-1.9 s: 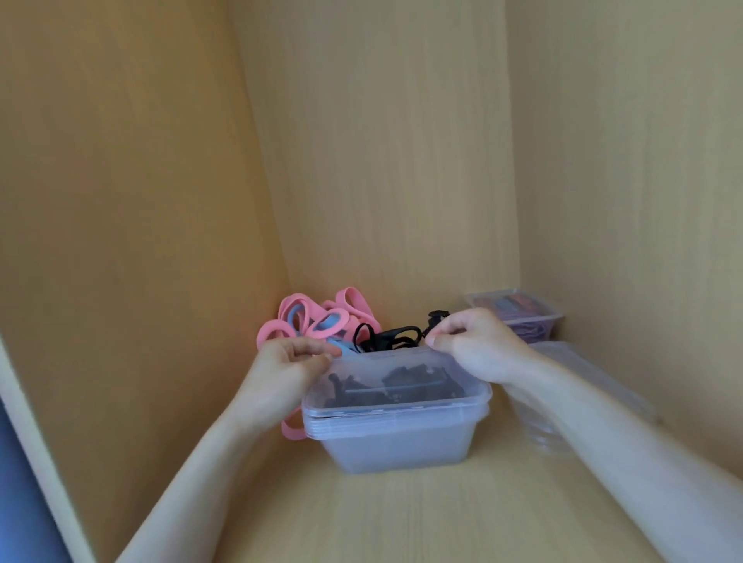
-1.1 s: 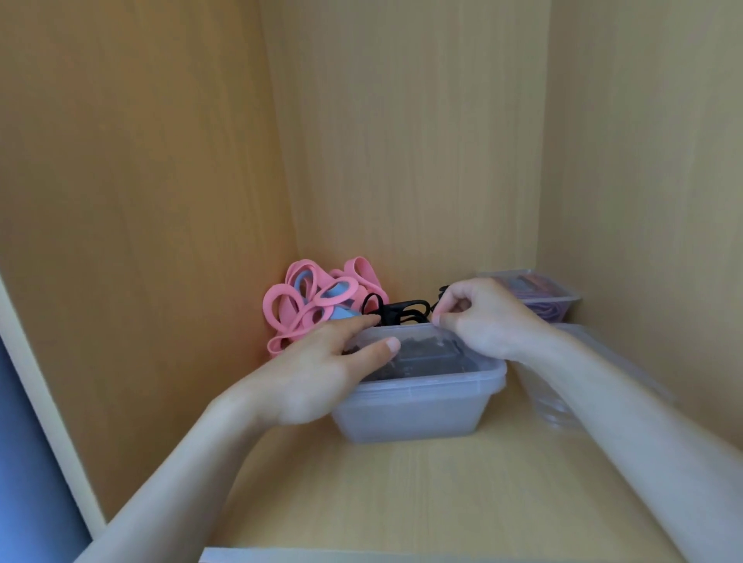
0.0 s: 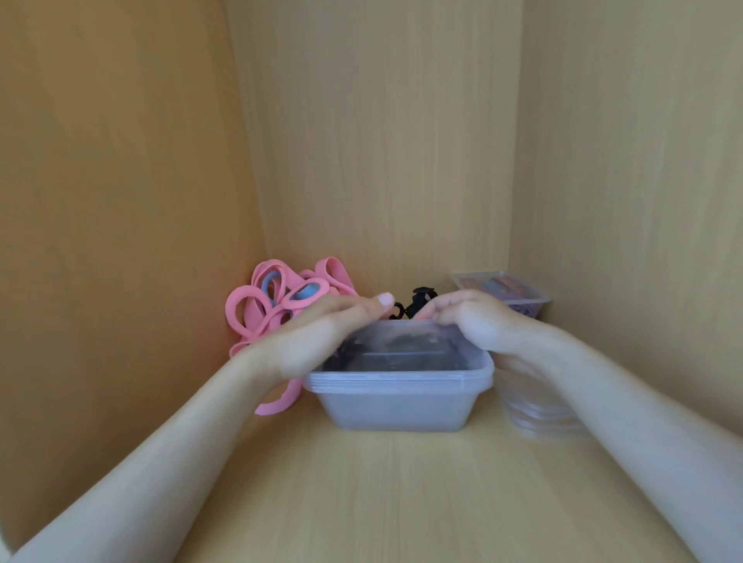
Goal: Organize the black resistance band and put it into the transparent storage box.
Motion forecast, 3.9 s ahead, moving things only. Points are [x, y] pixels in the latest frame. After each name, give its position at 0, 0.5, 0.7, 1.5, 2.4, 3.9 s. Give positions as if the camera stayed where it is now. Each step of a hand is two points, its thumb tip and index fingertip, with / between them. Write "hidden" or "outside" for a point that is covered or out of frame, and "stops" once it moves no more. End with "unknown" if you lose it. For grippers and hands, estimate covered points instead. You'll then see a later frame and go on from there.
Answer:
clear plastic lid: [401, 347] [384, 349] [381, 348] [403, 309] [398, 229] [492, 245]
clear plastic box of black bands: [399, 371] [385, 377] [381, 379] [417, 338] [393, 230] [493, 263]
left hand: [396, 303]/[401, 326] [349, 282]/[369, 306] [354, 285]/[372, 310] [376, 348]/[378, 280] [311, 271]/[331, 257] [335, 307]/[351, 299]
right hand: [445, 328]/[416, 337] [400, 396]/[397, 338] [393, 390]/[398, 335] [428, 337]/[419, 305] [443, 275]/[442, 231] [516, 284]/[503, 242]

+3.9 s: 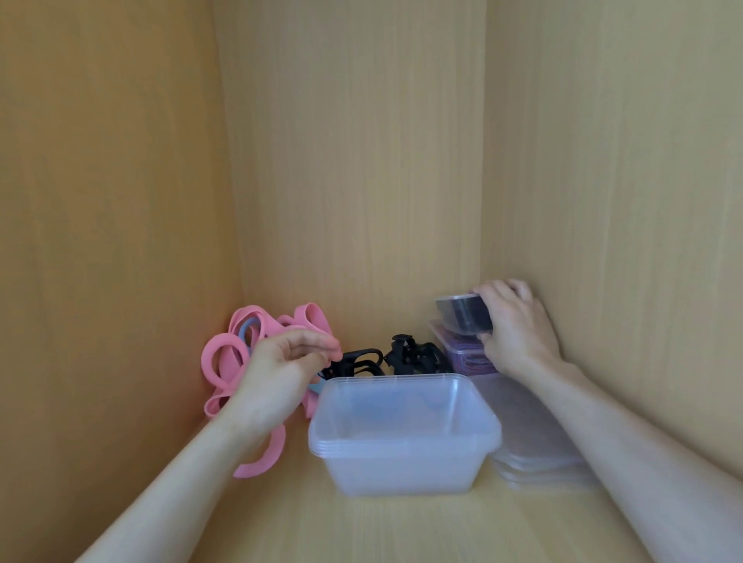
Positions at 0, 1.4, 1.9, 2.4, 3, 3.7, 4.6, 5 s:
black resistance band with hooks: [353, 364] [353, 364] [370, 347] [380, 318] [388, 278] [383, 282] [391, 301] [373, 294]
left hand: [319, 358]/[335, 350] [262, 345]/[291, 341] [305, 399]/[328, 388] [321, 379]/[316, 379] [366, 319]/[355, 303] [384, 344]/[373, 327] [367, 335]/[363, 344] [350, 305]/[346, 310]
right hand: [489, 333]/[476, 294] [373, 344]/[373, 345] [364, 340]/[372, 341] [376, 281]/[382, 276] [386, 247]/[390, 250] [402, 244]/[401, 241] [402, 264]/[410, 263] [401, 280]/[407, 282]

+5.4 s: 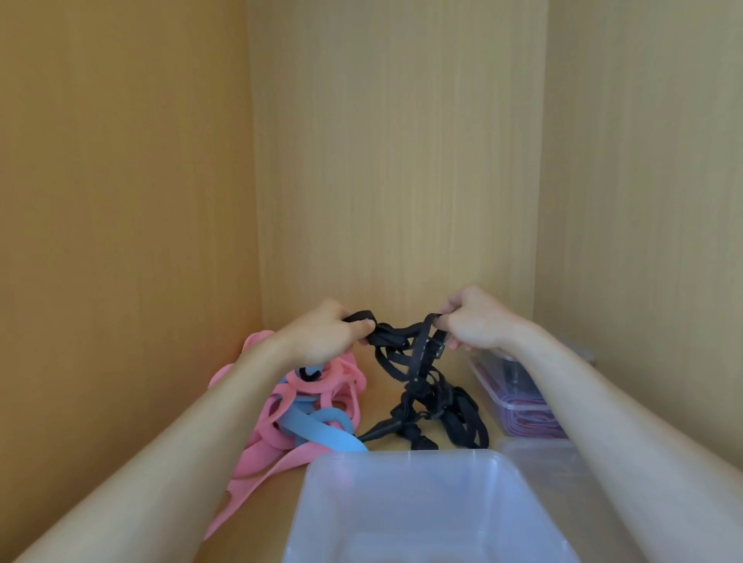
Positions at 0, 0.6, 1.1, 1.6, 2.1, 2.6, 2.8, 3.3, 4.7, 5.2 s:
black resistance band with hooks: [406, 346] [386, 342] [428, 304] [442, 243] [448, 237] [438, 243] [396, 282] [413, 245] [403, 262] [409, 267]
left hand: [373, 321]/[358, 345] [366, 276]/[379, 283] [362, 253]/[381, 247] [329, 231]/[350, 223] [325, 252]/[351, 244] [320, 252]/[310, 245] [294, 231]/[283, 221] [293, 219]/[293, 220] [338, 264]/[351, 247] [351, 312]/[368, 307]
right hand: [444, 322]/[439, 323] [423, 307]/[398, 286] [396, 282]/[407, 278] [428, 241]/[436, 253] [429, 243]/[426, 245] [433, 230]/[408, 232] [399, 290]/[391, 298] [417, 274]/[408, 262] [426, 280]/[438, 286] [435, 257]/[456, 239]

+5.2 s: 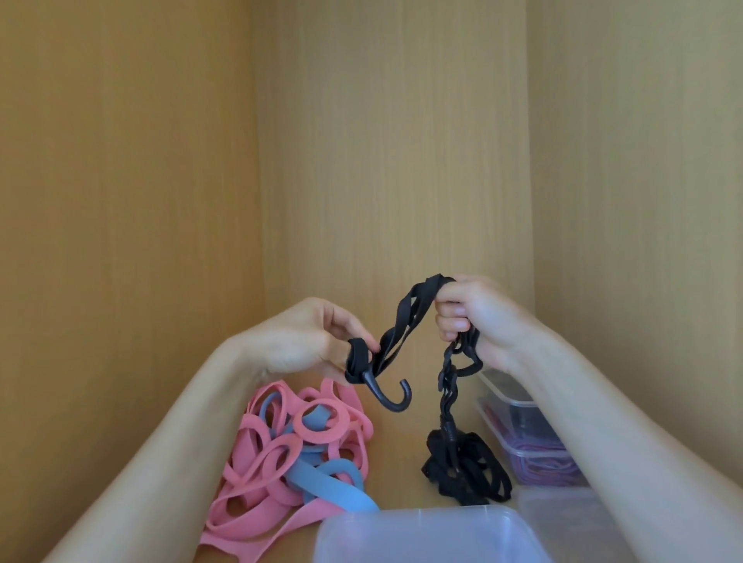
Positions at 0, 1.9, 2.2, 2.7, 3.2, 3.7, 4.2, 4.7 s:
black resistance band with hooks: [412, 316] [392, 356] [387, 344] [380, 308] [368, 302] [369, 294] [379, 295] [395, 368]
left hand: [358, 362]/[374, 357] [374, 348]/[394, 335] [355, 349]/[368, 344] [337, 315]/[344, 302] [315, 307]/[324, 289] [318, 288]/[318, 271] [357, 292]/[370, 269] [371, 362]/[378, 350]
right hand: [437, 304]/[457, 287] [404, 334]/[403, 346] [392, 326]/[405, 340] [380, 316]/[395, 325] [370, 321]/[363, 322] [378, 317]/[367, 316] [388, 338]/[402, 363] [419, 354]/[435, 354]

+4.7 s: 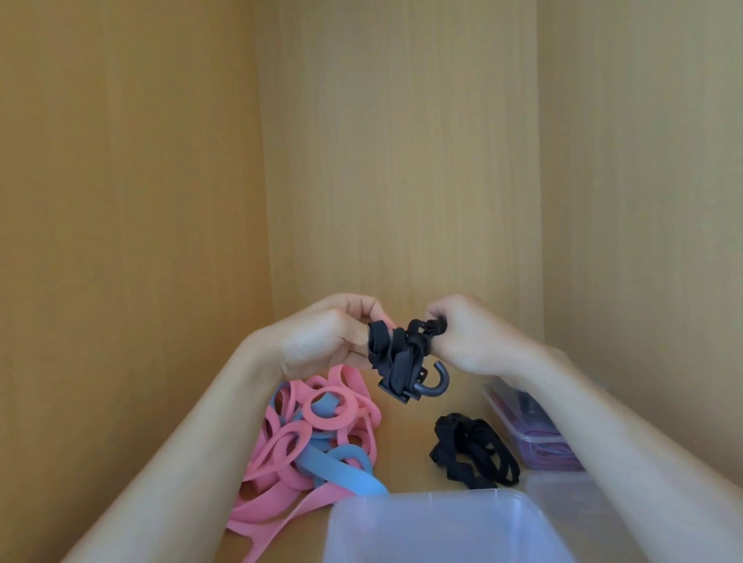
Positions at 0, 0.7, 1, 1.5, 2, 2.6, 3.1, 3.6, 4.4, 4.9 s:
black resistance band with hooks: [404, 355] [377, 328] [372, 301] [392, 294] [393, 298] [393, 306] [421, 361] [416, 433] [393, 507] [377, 558]
left hand: [379, 349]/[386, 337] [340, 313]/[351, 307] [333, 298]/[339, 287] [361, 299]/[368, 281] [365, 305]/[373, 294] [385, 293]/[381, 284] [409, 344]/[412, 322] [410, 411]/[404, 392] [320, 535]/[360, 477] outside/[363, 490]
right hand: [428, 341]/[444, 341] [420, 337]/[415, 347] [391, 345]/[397, 340] [407, 336]/[401, 323] [416, 332]/[388, 301] [402, 310]/[389, 293] [416, 372]/[418, 342] [422, 442]/[407, 407] unknown

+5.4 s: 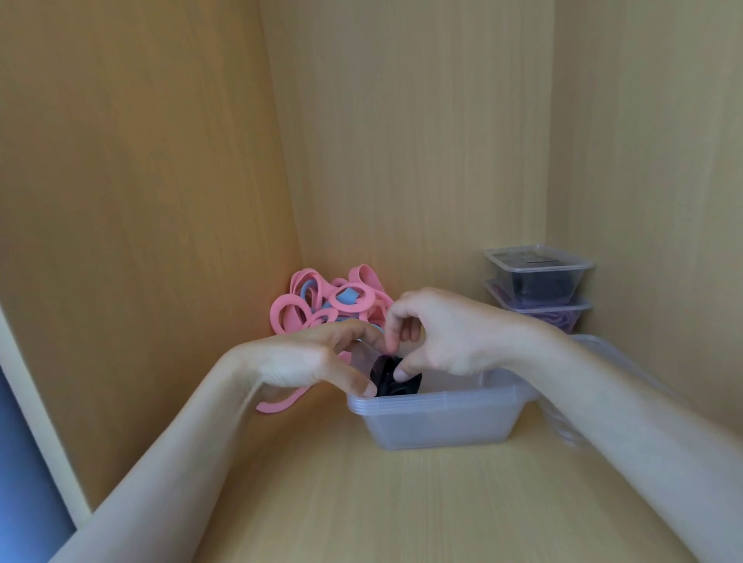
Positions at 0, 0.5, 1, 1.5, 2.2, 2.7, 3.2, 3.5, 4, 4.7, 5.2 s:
black resistance band with hooks: [470, 318] [470, 318] [470, 318] [470, 318] [466, 318] [407, 299] [424, 241] [412, 235] [396, 239] [436, 275] [451, 262]
left hand: [361, 395]/[381, 354] [373, 409]/[392, 362] [362, 387]/[393, 343] [417, 340]/[436, 341] [393, 295]/[400, 310] [395, 295]/[399, 272] [441, 200]/[446, 201] [443, 204]/[447, 207] [425, 195]/[436, 219] [424, 182]/[421, 192] [383, 181]/[382, 186]
right hand: [389, 378]/[390, 355] [408, 352]/[400, 352] [505, 291]/[486, 298] [503, 342]/[503, 344] [476, 282]/[487, 300] [409, 195]/[412, 208] [505, 112]/[496, 109] [521, 118]/[514, 107] [530, 120]/[528, 106] [420, 172]/[407, 159] [419, 221]/[427, 228]

